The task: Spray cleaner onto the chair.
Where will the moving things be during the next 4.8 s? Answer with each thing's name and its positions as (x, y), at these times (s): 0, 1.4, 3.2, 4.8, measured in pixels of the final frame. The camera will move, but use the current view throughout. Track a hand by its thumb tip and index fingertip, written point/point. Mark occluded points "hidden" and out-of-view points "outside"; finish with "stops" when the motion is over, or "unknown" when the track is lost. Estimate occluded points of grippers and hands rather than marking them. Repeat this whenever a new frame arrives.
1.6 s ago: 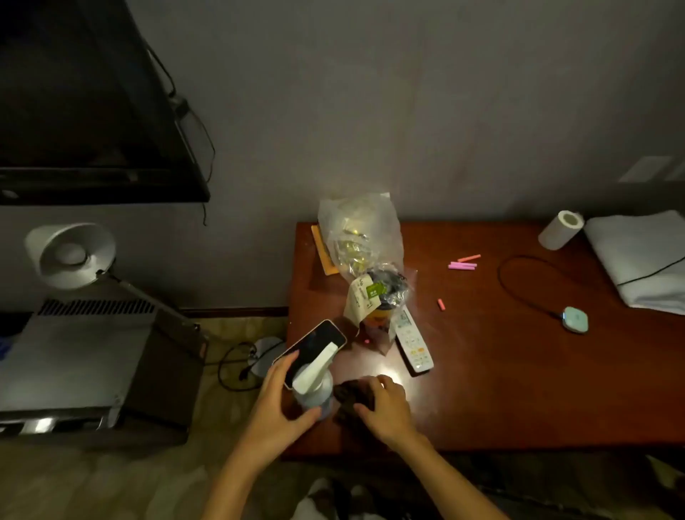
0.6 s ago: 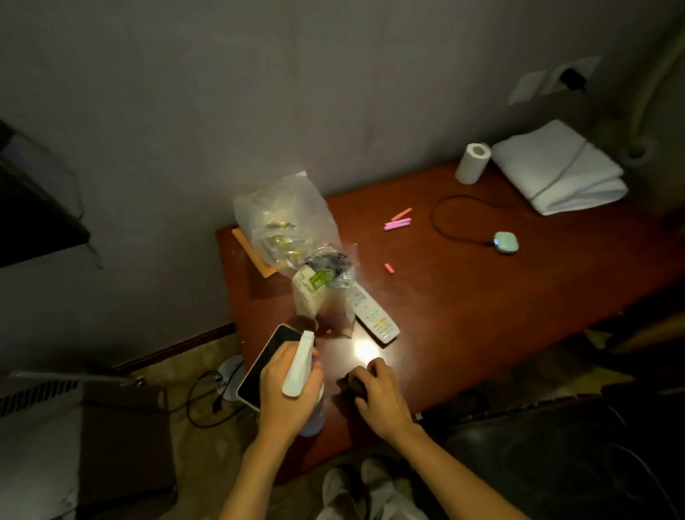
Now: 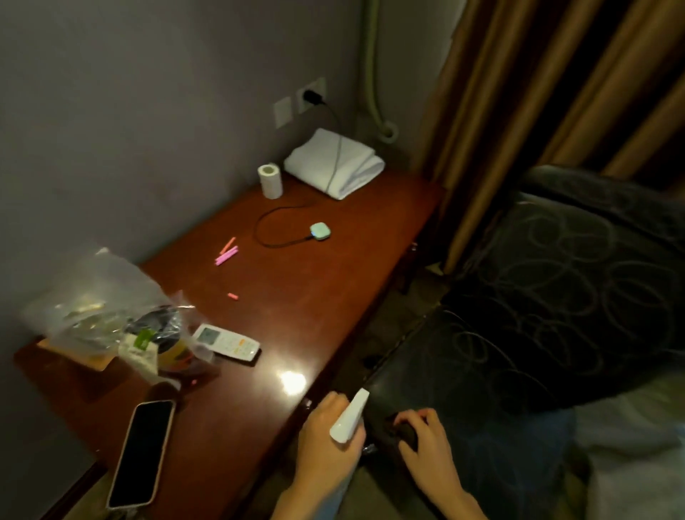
spray bottle with white trigger head: (341, 456) outside hidden outside
dark brown cloth: (405, 433) outside hidden outside
left hand: (364, 417)/(350, 427) outside unknown
right hand: (395, 441)/(390, 428) outside unknown

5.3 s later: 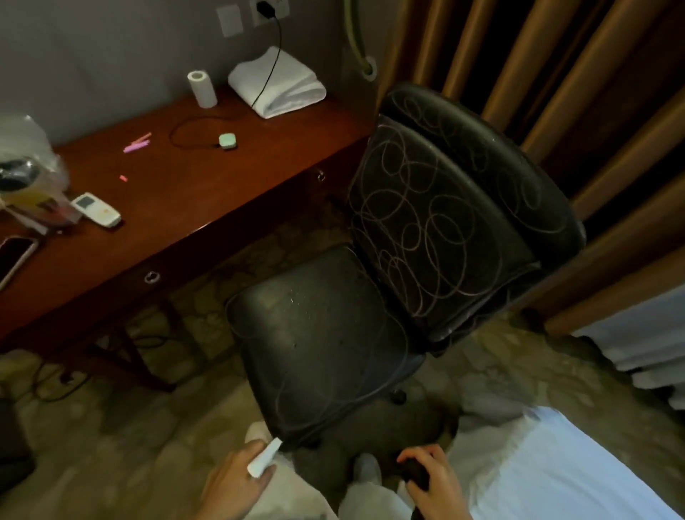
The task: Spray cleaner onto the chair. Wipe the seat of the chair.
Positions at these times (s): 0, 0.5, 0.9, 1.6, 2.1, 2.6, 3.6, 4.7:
spray bottle with white trigger head: (261, 466) outside (374, 494) outside outside (211, 444) (231, 483) (243, 503)
dark brown cloth: (413, 474) (448, 507) outside outside outside (377, 415) (261, 443) (278, 434)
left hand: (279, 457)/(280, 456) (325, 497)/(329, 484) (425, 442)/(408, 449) outside outside (213, 407)/(196, 411) (232, 470)/(225, 476) (270, 457)/(275, 446)
right hand: (403, 481)/(390, 439) (440, 513)/(423, 475) outside outside outside (374, 427)/(348, 398) (263, 452)/(248, 445) (282, 435)/(267, 425)

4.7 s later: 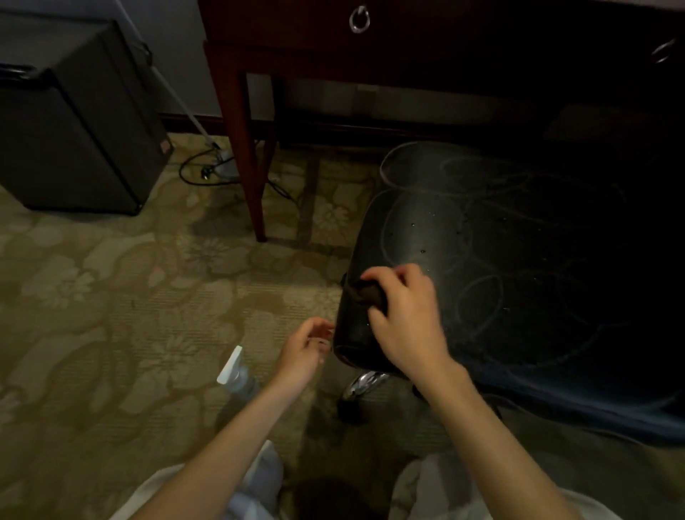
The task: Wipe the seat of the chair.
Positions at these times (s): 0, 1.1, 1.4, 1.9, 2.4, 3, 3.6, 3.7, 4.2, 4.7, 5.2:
dark brown cloth: (368, 296) (522, 357) (390, 331) (409, 410) (382, 361) (390, 379) (375, 348) (362, 343) (494, 286) (346, 298) (324, 292)
left hand: (317, 338)/(336, 328) (360, 422)/(382, 420) (330, 398)/(348, 390) (325, 378)/(341, 370) (304, 368)/(319, 363) (314, 368)/(329, 358) (343, 340)/(355, 334) (333, 337)/(344, 331) (328, 322)/(341, 318) (309, 313)/(321, 306) (303, 303)/(314, 297)
right hand: (372, 303)/(364, 269) (531, 374)/(531, 329) (398, 334)/(379, 301) (422, 460)/(394, 422) (369, 414)/(359, 376) (388, 395)/(377, 366) (377, 364)/(371, 330) (367, 368)/(358, 337) (487, 290)/(489, 268) (360, 317)/(352, 302) (330, 308)/(322, 293)

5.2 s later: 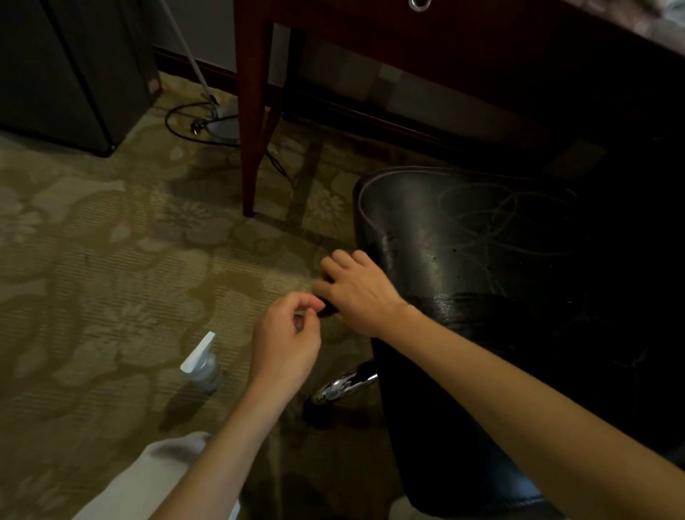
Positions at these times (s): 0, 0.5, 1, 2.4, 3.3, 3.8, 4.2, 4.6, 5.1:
dark brown cloth: (329, 295) (509, 271) (402, 287) (344, 297) (357, 188) (349, 256) (381, 169) (426, 157) (471, 187)
left hand: (309, 307)/(324, 302) (307, 297)/(323, 292) (297, 294)/(312, 288) (286, 270)/(299, 263) (297, 272)/(311, 266) (300, 272)/(312, 265) (305, 272)/(318, 265) (307, 273)/(321, 268) (302, 268)/(316, 264)
right hand: (332, 313)/(327, 295) (498, 277)/(502, 256) (399, 306)/(391, 274) (347, 300)/(346, 294) (363, 189)/(351, 168) (363, 261)/(345, 248) (388, 177)/(378, 155) (422, 164)/(421, 146) (470, 196)/(473, 176)

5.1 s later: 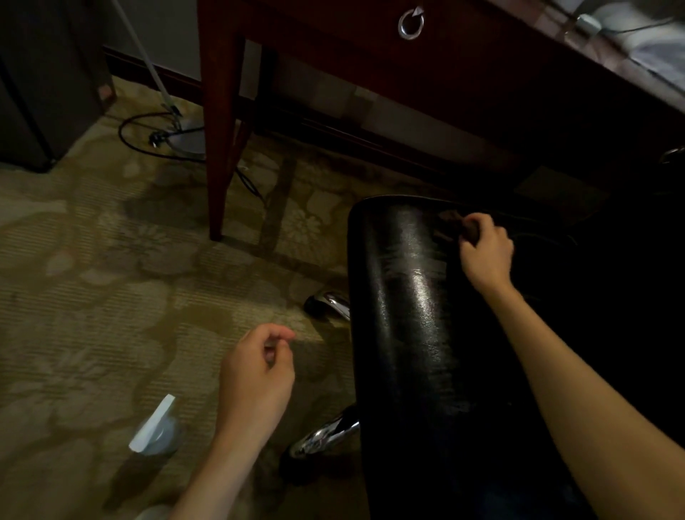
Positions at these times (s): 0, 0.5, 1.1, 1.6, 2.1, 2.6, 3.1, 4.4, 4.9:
dark brown cloth: (464, 228) (390, 267) (355, 264) (498, 256) (480, 304) (370, 381) (549, 363) (652, 514) outside
left hand: (283, 337)/(300, 334) (281, 338)/(298, 334) (288, 352)/(300, 344) (300, 353)/(310, 347) (305, 359)/(315, 352) (308, 359)/(318, 352) (317, 372)/(327, 364) outside outside/(414, 516)
right hand: (464, 239)/(466, 216) (402, 279)/(388, 246) (359, 263)/(345, 239) (496, 262)/(489, 237) (498, 326)/(480, 289) (384, 392)/(358, 366) (558, 379)/(548, 343) outside/(642, 493) outside

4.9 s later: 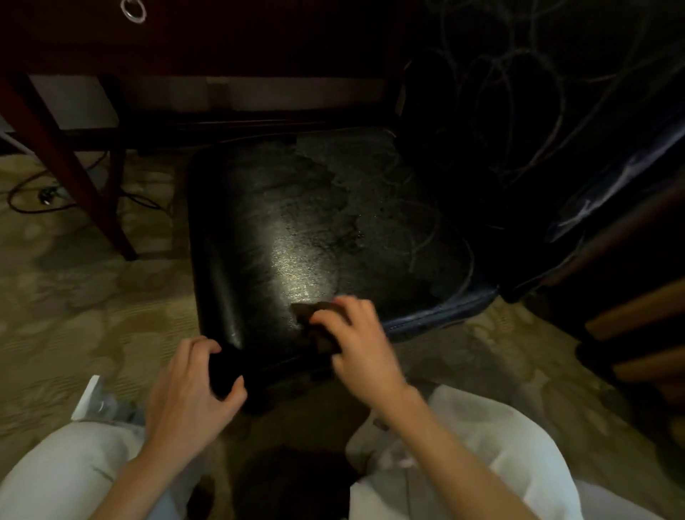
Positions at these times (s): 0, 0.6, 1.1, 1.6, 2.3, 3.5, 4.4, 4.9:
dark brown cloth: (320, 325) (293, 326) (473, 299) (417, 266) (398, 226) (295, 221) (305, 245) (290, 260)
left hand: (243, 381)/(222, 350) (219, 365)/(205, 333) (212, 362)/(201, 329) (227, 331)/(218, 312) (222, 286)/(218, 266) (231, 256)/(224, 244) (225, 252)/(219, 241) (231, 243)/(226, 226)
right hand: (342, 352)/(318, 316) (297, 357)/(281, 321) (484, 318)/(476, 285) (422, 277)/(427, 251) (399, 236)/(411, 218) (309, 231)/(300, 202) (320, 255)/(306, 224) (295, 274)/(289, 245)

